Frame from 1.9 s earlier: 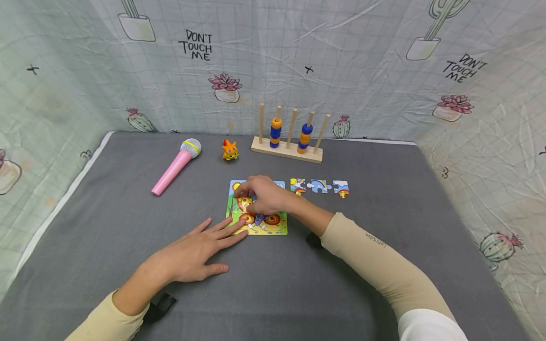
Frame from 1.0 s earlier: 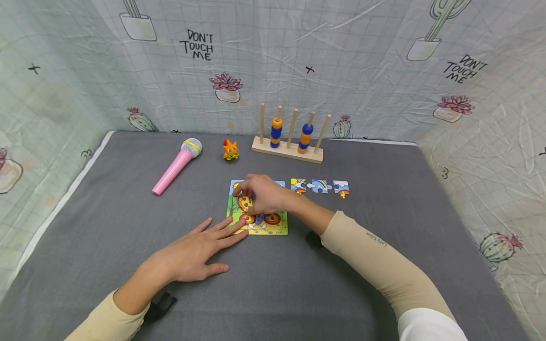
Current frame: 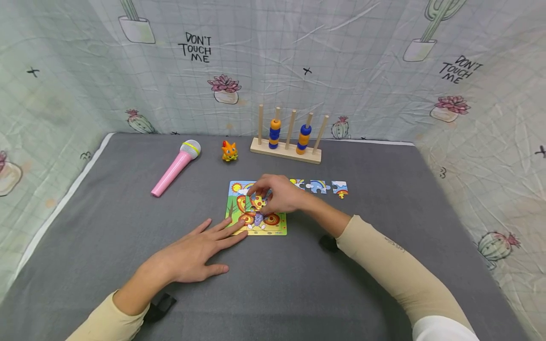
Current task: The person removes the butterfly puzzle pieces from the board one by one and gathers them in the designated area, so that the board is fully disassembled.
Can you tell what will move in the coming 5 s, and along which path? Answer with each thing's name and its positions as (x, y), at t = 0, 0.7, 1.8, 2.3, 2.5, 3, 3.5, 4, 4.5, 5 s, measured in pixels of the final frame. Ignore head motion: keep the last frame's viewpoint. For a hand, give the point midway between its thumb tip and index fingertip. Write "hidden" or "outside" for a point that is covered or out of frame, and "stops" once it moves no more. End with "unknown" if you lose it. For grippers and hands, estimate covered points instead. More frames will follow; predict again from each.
puzzle piece with yellow wing and green grass: (255, 201) (285, 203) (301, 206) stops
right hand: (252, 205) (280, 205) (297, 209) (298, 208) (296, 204) (273, 200) (256, 203) stops

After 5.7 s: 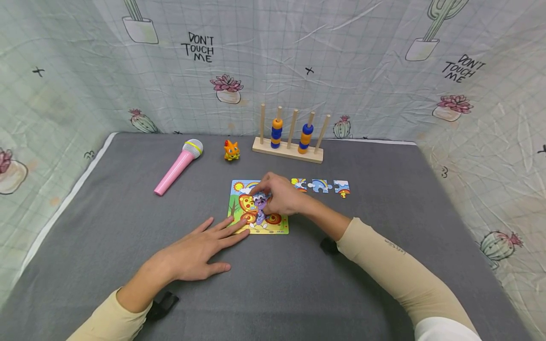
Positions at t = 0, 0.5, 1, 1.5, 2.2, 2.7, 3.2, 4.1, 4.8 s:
puzzle piece with purple butterfly face: (261, 201) (264, 200) (272, 200) (289, 199) (310, 201) (322, 206) stops
right hand: (256, 204) (259, 202) (269, 202) (287, 200) (309, 202) (321, 206) (322, 208) (323, 207) (307, 199)

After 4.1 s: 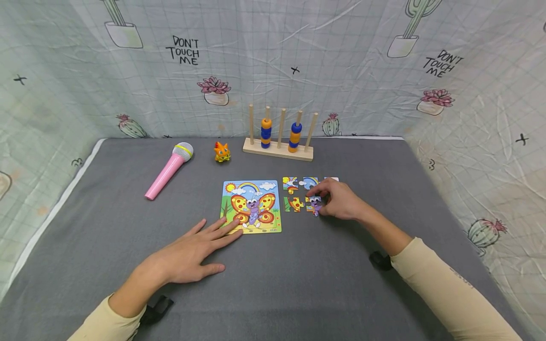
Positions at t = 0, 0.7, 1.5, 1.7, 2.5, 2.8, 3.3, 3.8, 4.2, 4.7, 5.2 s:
puzzle piece with yellow spotted wing tip: (268, 202) (268, 202) (267, 202) (267, 201) (266, 201) (266, 201) (266, 202) (267, 201) (272, 200) (283, 199) (293, 197)
right hand: (314, 205) (298, 197) (264, 204) (264, 206) (264, 206) (265, 205) (264, 205) (264, 205) (271, 203) (282, 202) (292, 200)

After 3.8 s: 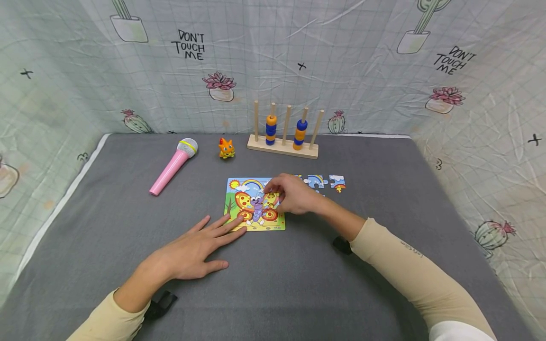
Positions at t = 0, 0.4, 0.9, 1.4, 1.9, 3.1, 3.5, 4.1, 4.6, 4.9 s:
puzzle piece with yellow spotted wing tip: (271, 199) (276, 198) (287, 197) (298, 195) (310, 195) (337, 199) stops
right hand: (268, 203) (275, 202) (286, 200) (297, 198) (309, 196) (338, 200) stops

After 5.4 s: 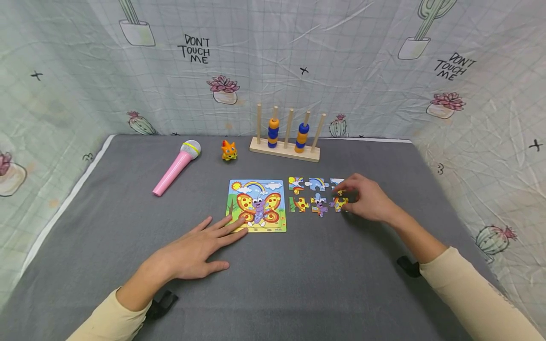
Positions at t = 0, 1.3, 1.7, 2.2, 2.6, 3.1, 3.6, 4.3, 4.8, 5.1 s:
green corner puzzle piece with orange wing: (241, 219) (241, 219) (241, 219) (241, 219) (241, 218) (240, 218) (240, 217) (249, 215) (260, 214) (267, 216)
right hand: (338, 200) (264, 210) (245, 214) (239, 217) (240, 217) (240, 217) (239, 217) (250, 215) (261, 215) (269, 216)

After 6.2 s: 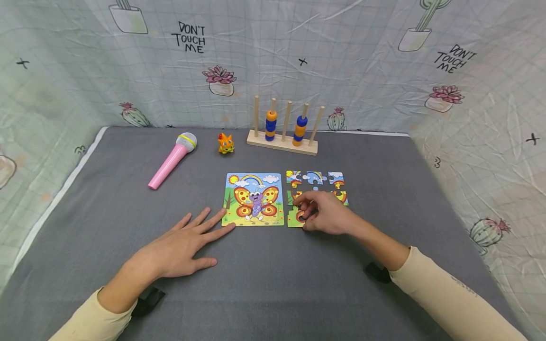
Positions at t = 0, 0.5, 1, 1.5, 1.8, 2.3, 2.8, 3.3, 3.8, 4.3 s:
right hand: (298, 218) (299, 220) (298, 221) (299, 221) (296, 218) (279, 210) (255, 211) (253, 213) stops

